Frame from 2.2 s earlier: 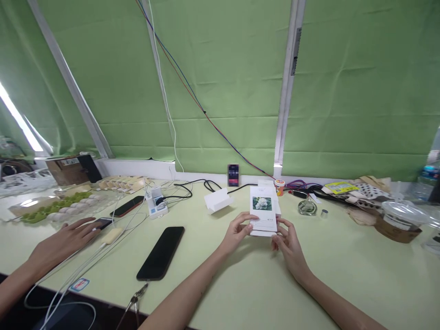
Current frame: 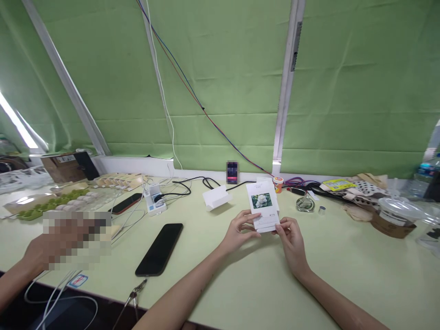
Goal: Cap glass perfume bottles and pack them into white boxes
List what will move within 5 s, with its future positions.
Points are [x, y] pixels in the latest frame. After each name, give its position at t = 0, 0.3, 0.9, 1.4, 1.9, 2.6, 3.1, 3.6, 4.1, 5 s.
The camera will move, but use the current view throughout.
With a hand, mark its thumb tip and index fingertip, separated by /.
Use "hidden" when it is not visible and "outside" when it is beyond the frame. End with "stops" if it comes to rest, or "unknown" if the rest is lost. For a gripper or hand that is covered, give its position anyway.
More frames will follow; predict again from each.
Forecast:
left hand: [261, 237]/[260, 215] [260, 232]/[259, 212] [258, 231]/[253, 204] [259, 234]/[256, 211] [259, 234]/[257, 212] [256, 230]/[255, 214] [257, 231]/[257, 217] [260, 235]/[259, 219] [260, 235]/[255, 217] [260, 232]/[253, 215]
right hand: [278, 224]/[279, 230] [277, 225]/[279, 226] [277, 224]/[279, 229] [275, 227]/[277, 227] [275, 226]/[278, 229] [273, 230]/[279, 228] [272, 232]/[277, 210] [276, 229]/[279, 211] [274, 233]/[275, 213] [274, 230]/[275, 230]

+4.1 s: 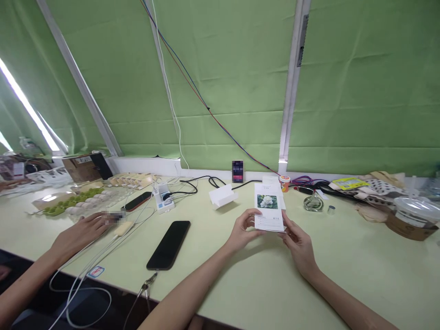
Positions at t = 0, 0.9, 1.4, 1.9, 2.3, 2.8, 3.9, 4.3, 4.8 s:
white perfume box with flower picture: [268, 208] [266, 204] [267, 205] [269, 205] [272, 206] [271, 207] [266, 229] [266, 235] [267, 233]
left hand: [267, 233]/[261, 215] [266, 229]/[259, 212] [266, 231]/[261, 213] [266, 229]/[263, 211] [268, 231]/[266, 212] [268, 233]/[266, 214] [266, 231]/[262, 220] [265, 235]/[250, 224] [263, 234]/[250, 226]
right hand: [280, 231]/[282, 211] [280, 228]/[281, 228] [281, 228]/[286, 233] [283, 226]/[282, 208] [284, 226]/[284, 209] [283, 228]/[283, 211] [275, 232]/[272, 223] [287, 229]/[280, 234] [279, 234]/[273, 219]

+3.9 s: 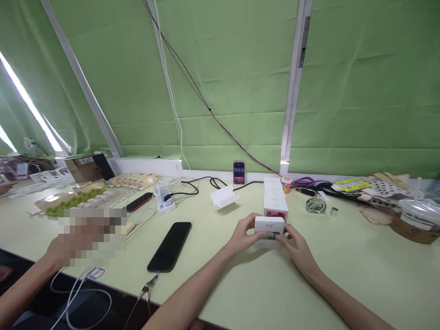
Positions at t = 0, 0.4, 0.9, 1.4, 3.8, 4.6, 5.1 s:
white perfume box with flower picture: [269, 231] [269, 237] [269, 235] [269, 236] hidden [260, 239] [260, 239]
white cardboard insert: [223, 197] [223, 197] [223, 197] [223, 197] [222, 198] [286, 227] [289, 240]
left hand: [268, 233]/[264, 222] [267, 237]/[252, 226] [266, 236]/[252, 228] [266, 237]/[250, 229] [218, 209]/[222, 206] [295, 262]/[291, 262] [277, 260]/[272, 228]
right hand: [278, 234]/[274, 225] [290, 231]/[282, 237] [281, 236]/[275, 221] [286, 230]/[279, 224] unknown

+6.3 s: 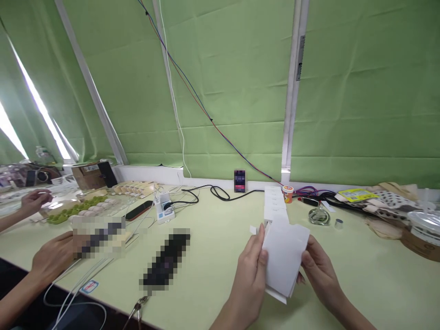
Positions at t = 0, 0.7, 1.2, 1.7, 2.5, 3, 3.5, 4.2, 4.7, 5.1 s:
white cardboard insert: [283, 258] [308, 219] [304, 212] [282, 184] [272, 195] [275, 197] [269, 212] [266, 222] [266, 222] [265, 228]
left hand: [267, 249]/[265, 224] [266, 225]/[269, 229] [271, 245]/[267, 233] [291, 213]/[266, 171] [260, 194]/[291, 196] [263, 195]/[273, 182] [273, 245]/[262, 209] [270, 248]/[265, 220] [265, 248]/[267, 223] [265, 240]/[263, 218]
right hand: [300, 249]/[290, 237] [326, 221]/[325, 220] [321, 211]/[322, 219] [290, 182]/[291, 188] [288, 183]/[286, 181] [291, 188]/[294, 200] [275, 203]/[283, 215] [270, 212]/[278, 222] [270, 214]/[278, 224] [271, 228]/[278, 238]

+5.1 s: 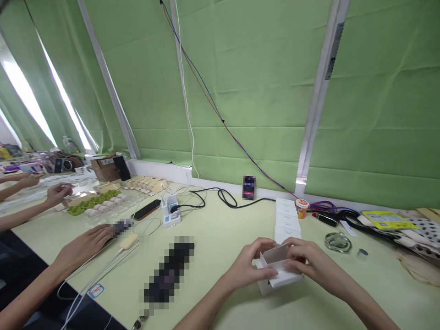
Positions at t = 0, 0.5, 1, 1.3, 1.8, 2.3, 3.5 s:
white perfume box with flower picture: [279, 278] [280, 279] [284, 283] [281, 281] [280, 287] stops
white cardboard insert: [278, 258] [279, 261] [282, 264] [280, 261] [279, 267] [281, 272] [281, 271]
left hand: [279, 278]/[277, 246] [270, 269]/[268, 252] [273, 272]/[271, 272] [279, 283]/[273, 259] [276, 285]/[272, 253] [273, 279]/[272, 262] [272, 280]/[272, 264]
right hand: [285, 260]/[294, 275] [293, 266]/[283, 262] [299, 276]/[287, 271] [296, 276]/[287, 261] [292, 282]/[286, 257] [296, 283]/[287, 263] [294, 283]/[299, 255]

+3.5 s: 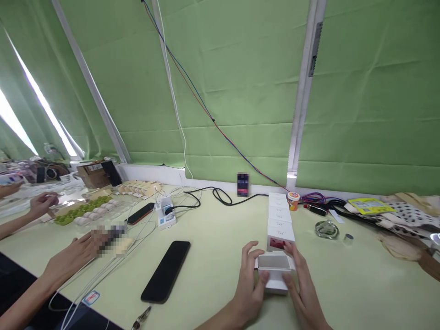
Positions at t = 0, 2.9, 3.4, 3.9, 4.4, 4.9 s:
white perfume box with flower picture: [275, 278] [275, 271] [271, 266] stops
white cardboard insert: [274, 261] hidden [271, 249] stops
round glass perfume bottle: [327, 229] [327, 229] [327, 229] [326, 228] [322, 264] [328, 291]
left hand: [266, 270]/[266, 255] [284, 310]/[275, 258] [287, 313]/[285, 268] unknown
right hand: [286, 271]/[290, 245] [280, 277]/[278, 256] [303, 292]/[300, 258] [331, 227]/[332, 216] [336, 255]/[324, 242] [341, 235]/[341, 234]

